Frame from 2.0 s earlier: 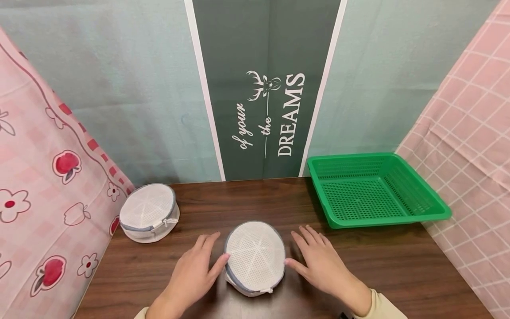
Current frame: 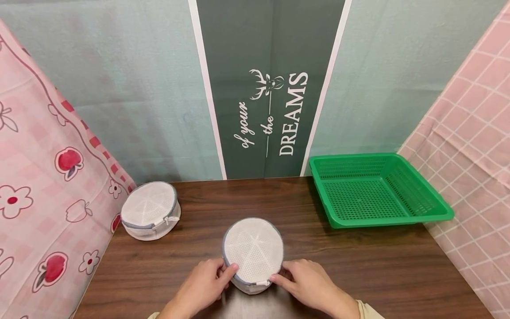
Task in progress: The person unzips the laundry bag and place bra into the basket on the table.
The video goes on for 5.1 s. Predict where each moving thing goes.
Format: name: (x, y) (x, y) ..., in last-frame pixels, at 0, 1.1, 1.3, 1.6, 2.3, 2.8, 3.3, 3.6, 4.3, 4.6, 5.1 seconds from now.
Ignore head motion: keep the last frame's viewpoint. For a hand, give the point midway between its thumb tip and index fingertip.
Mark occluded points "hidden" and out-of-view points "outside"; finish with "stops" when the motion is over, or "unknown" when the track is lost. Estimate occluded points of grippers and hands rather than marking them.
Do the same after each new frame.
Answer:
left hand: (238, 279) (247, 281) (247, 281) (248, 281) (248, 282) (248, 282) (247, 283) stops
right hand: (283, 285) (276, 287) (275, 288) (273, 292) (271, 299) (270, 298) (270, 300) (272, 298) (279, 294) stops

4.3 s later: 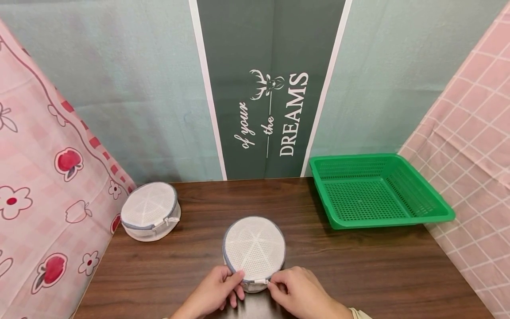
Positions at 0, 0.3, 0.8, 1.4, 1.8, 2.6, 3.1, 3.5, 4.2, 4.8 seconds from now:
right hand: (280, 295) (280, 295) (280, 296) (282, 296) (284, 296) (285, 296) (288, 295) (292, 294) (296, 290) (299, 286)

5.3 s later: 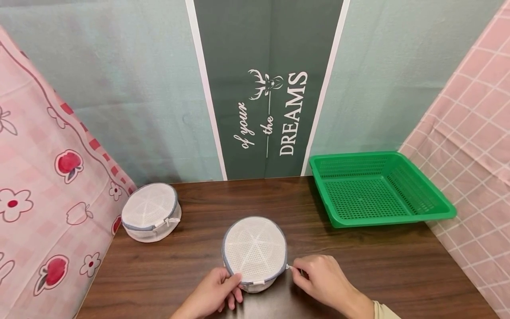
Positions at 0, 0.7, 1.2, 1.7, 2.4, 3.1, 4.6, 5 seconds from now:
left hand: (246, 288) (247, 288) (248, 288) (248, 291) (245, 286) (246, 281) stops
right hand: (304, 278) (305, 268) (307, 261) (307, 253) (308, 254) (308, 262) (299, 273) (296, 278)

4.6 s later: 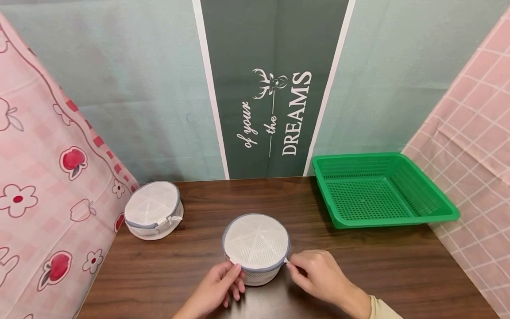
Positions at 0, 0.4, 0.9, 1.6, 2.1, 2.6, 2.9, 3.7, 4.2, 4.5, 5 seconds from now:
left hand: (247, 276) (248, 277) (252, 278) (258, 281) (258, 283) stops
right hand: (301, 273) (298, 278) (293, 282) (281, 290) (274, 293) (276, 292) (276, 292) (280, 290) (288, 285) (293, 282) (297, 276)

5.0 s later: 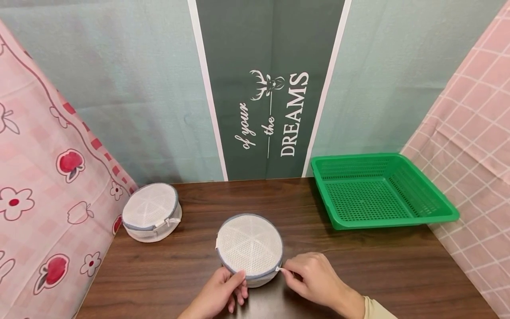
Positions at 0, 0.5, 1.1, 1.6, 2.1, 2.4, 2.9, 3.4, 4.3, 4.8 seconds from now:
right hand: (294, 278) (296, 274) (300, 270) (303, 265) (304, 258) (305, 258) (307, 261) (307, 266) (306, 272) (304, 275)

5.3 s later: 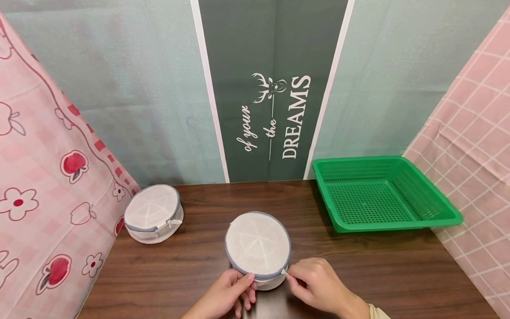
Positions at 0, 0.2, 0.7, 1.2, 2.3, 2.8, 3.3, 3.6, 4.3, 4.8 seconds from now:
right hand: (300, 284) (296, 286) (290, 290) (285, 292) (278, 295) (280, 293) (283, 291) (284, 291) (288, 289) (290, 288)

